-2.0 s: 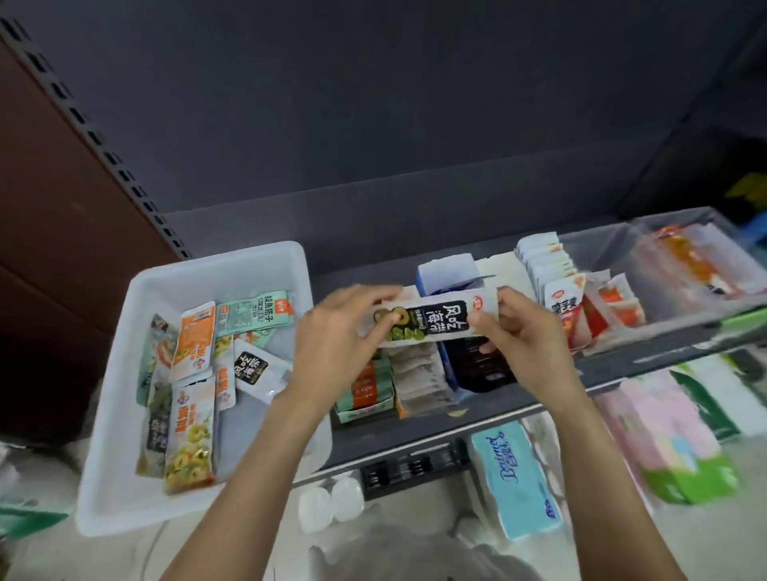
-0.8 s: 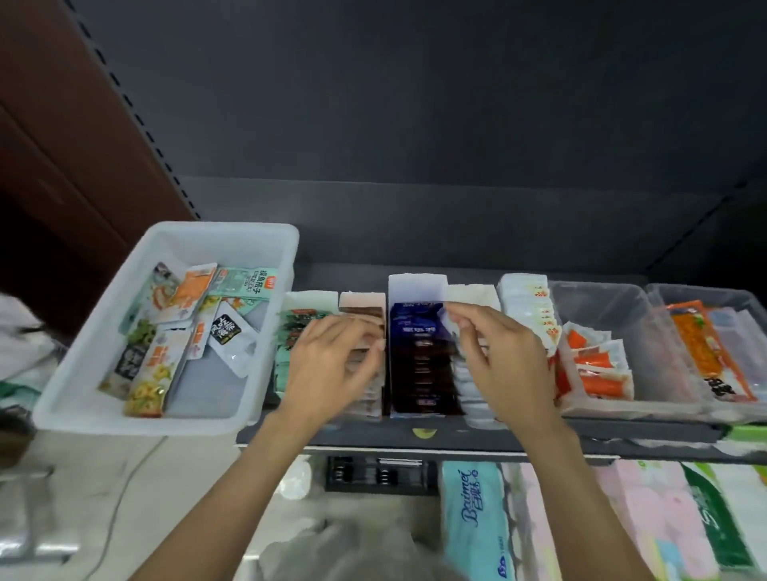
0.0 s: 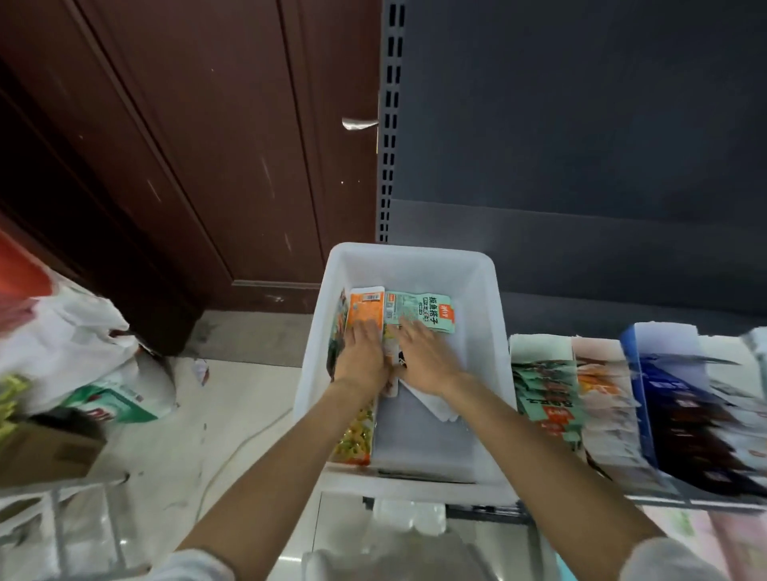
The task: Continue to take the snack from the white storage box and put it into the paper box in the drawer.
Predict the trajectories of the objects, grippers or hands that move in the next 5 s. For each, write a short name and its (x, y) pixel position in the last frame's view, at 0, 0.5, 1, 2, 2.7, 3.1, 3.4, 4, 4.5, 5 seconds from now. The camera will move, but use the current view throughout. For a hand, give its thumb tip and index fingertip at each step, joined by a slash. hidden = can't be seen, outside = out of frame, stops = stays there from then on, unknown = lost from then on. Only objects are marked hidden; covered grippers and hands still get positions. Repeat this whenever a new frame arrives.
orange and white snack packet: (366, 311) (371, 328) (519, 338) (611, 370) hidden hidden hidden hidden hidden hidden
orange and white snack packet: (356, 434) (356, 434) (356, 434) (356, 434) (356, 434) (356, 434) (393, 409) (612, 333) (659, 331) (602, 349)
white kelp snack packet with black label: (434, 399) (434, 399) (434, 399) (434, 399) (436, 377) (430, 366) (434, 381) (491, 402) stops
left hand: (382, 353)/(366, 317) (373, 314)/(376, 318) (485, 361)/(486, 346) (599, 375)/(594, 359) (419, 364)/(417, 351) (387, 417)/(368, 370) (383, 407)/(388, 367) (544, 328)/(550, 326) (607, 335)/(614, 333) (585, 338)/(589, 327)
right hand: (393, 362)/(390, 319) (404, 344)/(406, 305) (536, 337)/(571, 300) (643, 366)/(627, 373) (475, 371)/(459, 362) (410, 396)/(396, 361) (423, 390)/(418, 365) (647, 328)/(647, 326) (701, 311)/(695, 303) (629, 346)/(599, 323)

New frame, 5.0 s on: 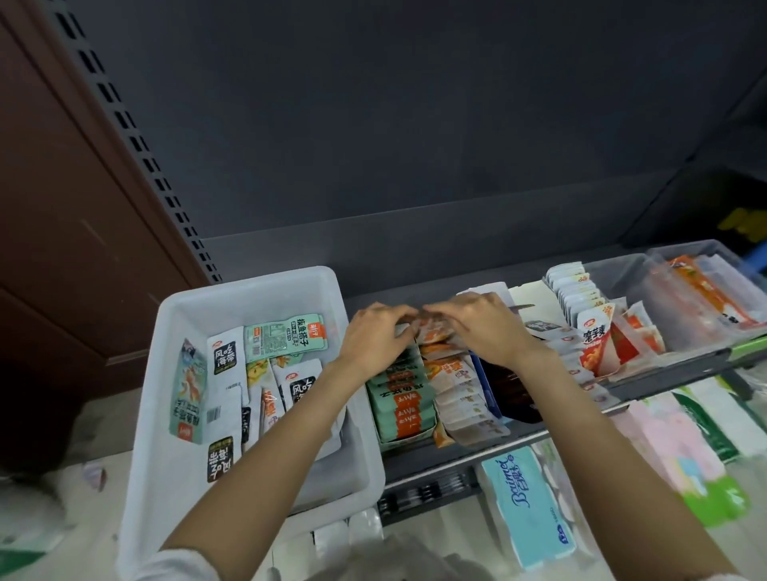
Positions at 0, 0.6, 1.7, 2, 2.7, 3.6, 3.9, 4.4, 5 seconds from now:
mint green snack packet: (285, 337) (277, 334) (395, 302) (386, 336) (391, 353) hidden hidden hidden hidden
mint green snack packet: hidden hidden (264, 360) (264, 360) (268, 357) (353, 308) (407, 294) (382, 332) (385, 333)
white kelp snack packet with black label: (304, 392) (304, 392) (304, 392) (304, 392) (304, 392) (304, 392) (304, 392) (304, 392) (282, 454)
left hand: (413, 322)/(418, 310) (260, 391)/(243, 368) (379, 305)/(375, 300) (373, 344)/(373, 336) (244, 380)/(245, 361) (324, 307)/(329, 301) (382, 299)/(382, 295) (357, 342)/(353, 345) (265, 417)/(265, 408)
right hand: (449, 317)/(425, 303) (292, 351)/(269, 321) (427, 282)/(418, 282) (416, 325)/(383, 318) (292, 369)/(284, 351) (382, 292)/(382, 283) (439, 274)/(435, 271) (402, 309)/(395, 312) (297, 399)/(288, 390)

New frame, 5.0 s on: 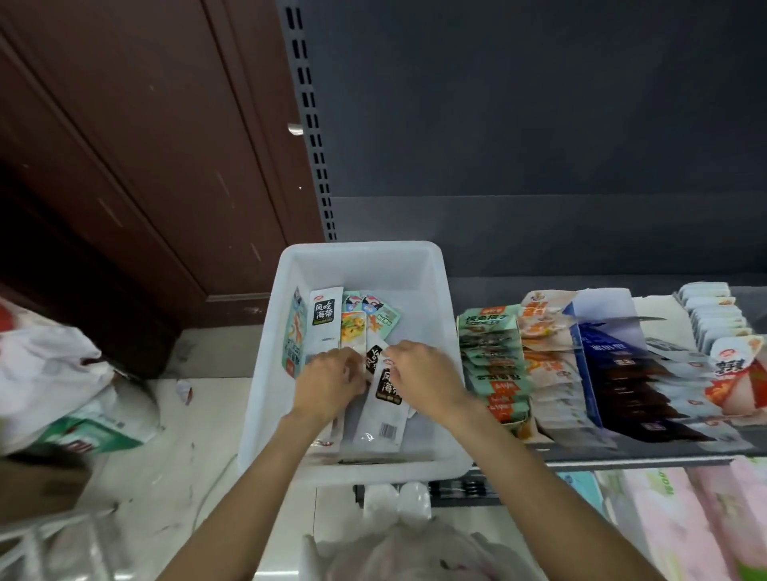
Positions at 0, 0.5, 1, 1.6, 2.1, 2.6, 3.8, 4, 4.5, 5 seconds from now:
white kelp snack packet with black label: (387, 405) (384, 382) (481, 343) outside (676, 343) hidden hidden hidden hidden hidden
white kelp snack packet with black label: hidden hidden hidden hidden hidden hidden (379, 434) (371, 390) (435, 325) (710, 320)
left hand: (359, 371)/(358, 363) (402, 396)/(386, 356) (474, 343)/(477, 331) (708, 366)/(691, 343) (674, 368)/(664, 355) (655, 358)/(637, 352) (351, 440)/(367, 415) (344, 377)/(352, 355) (424, 325)/(425, 298) (699, 296)/(715, 296)
right hand: (395, 361)/(386, 351) (403, 339)/(396, 324) (501, 347)/(511, 340) outside (680, 337)/(649, 329) (739, 331)/(694, 317) (389, 433)/(382, 419) (392, 385)/(387, 379) (451, 341)/(446, 325) (751, 323)/(757, 317)

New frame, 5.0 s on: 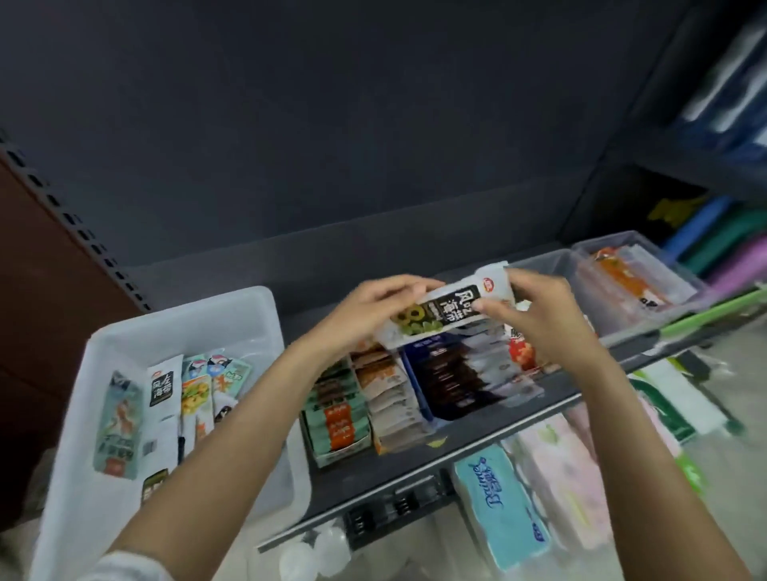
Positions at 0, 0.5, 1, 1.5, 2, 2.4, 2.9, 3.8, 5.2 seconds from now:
white kelp snack packet with black label: (446, 307) (482, 262) (465, 292) hidden hidden hidden hidden hidden hidden
white kelp snack packet with black label: (225, 410) (225, 410) (225, 410) (225, 410) (236, 428) (223, 403) (263, 373) (487, 263) hidden
left hand: (426, 290)/(445, 285) (460, 272)/(461, 268) (457, 295)/(457, 291) (234, 389)/(234, 379) (190, 461)/(164, 441) (181, 442)/(166, 426) (249, 409)/(252, 379) (461, 277)/(460, 277) (184, 455)/(153, 434)
right hand: (473, 301)/(477, 295) (502, 240)/(494, 239) (481, 295)/(460, 290) (281, 365)/(266, 367) (219, 459)/(223, 416) (227, 396)/(222, 381) (266, 350)/(282, 302) (513, 240)/(503, 234) (222, 430)/(205, 424)

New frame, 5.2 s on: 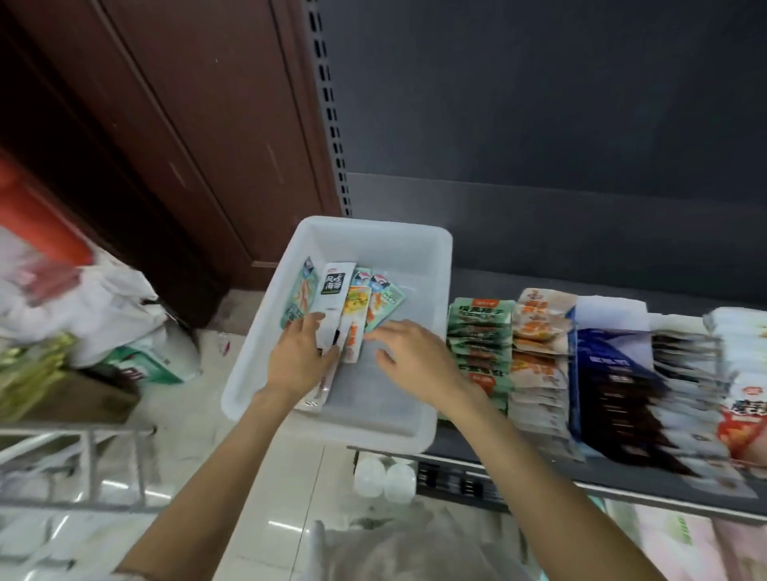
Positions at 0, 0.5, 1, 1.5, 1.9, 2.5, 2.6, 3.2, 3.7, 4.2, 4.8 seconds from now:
white kelp snack packet with black label: (314, 381) (331, 355) (351, 316) (560, 288) outside (719, 322) (703, 327) hidden hidden hidden hidden
white kelp snack packet with black label: hidden hidden (343, 371) (343, 371) (343, 371) (343, 371) (343, 371) (347, 368) (349, 365) (367, 323) (688, 340)
left hand: (336, 346)/(321, 317) (318, 355)/(319, 324) (332, 319)/(345, 300) (537, 265)/(548, 250) outside (706, 312)/(704, 306) (696, 318)/(694, 315) (428, 309)/(429, 306) (355, 378)/(342, 341) (361, 349)/(365, 327) (630, 313)/(646, 298)
right hand: (378, 343)/(365, 331) (350, 354)/(353, 323) (374, 307)/(393, 265) (585, 324)/(623, 301) outside (726, 321)/(729, 319) (715, 331)/(713, 330) (530, 324)/(510, 310) (367, 363)/(360, 337) (385, 308)/(388, 301) (737, 350)/(739, 348)

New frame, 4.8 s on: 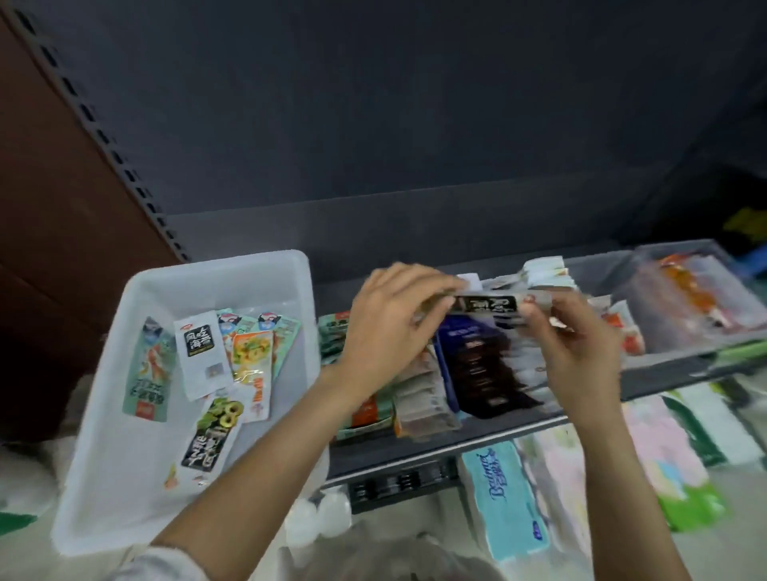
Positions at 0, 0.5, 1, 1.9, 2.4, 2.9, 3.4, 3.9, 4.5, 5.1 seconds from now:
white kelp snack packet with black label: (491, 304) (567, 244) (512, 284) hidden hidden hidden hidden hidden hidden hidden
white kelp snack packet with black label: (210, 441) (210, 441) (210, 441) (216, 432) (187, 390) (357, 322) (607, 233) (515, 282) hidden hidden
left hand: (450, 294)/(458, 277) (510, 301)/(507, 284) (506, 298)/(505, 286) (223, 439)/(202, 404) (169, 382)/(157, 361) (355, 317)/(359, 306) (515, 294)/(506, 255) (507, 300)/(506, 278) (425, 296)/(426, 288) (205, 372)/(194, 343)
right hand: (526, 301)/(526, 299) (602, 227)/(588, 225) (516, 274)/(498, 263) (230, 409)/(235, 384) (229, 383)/(225, 374) (373, 307)/(376, 285) (635, 222)/(638, 226) (517, 268)/(496, 268) (513, 272)/(485, 257) (223, 363)/(218, 336)

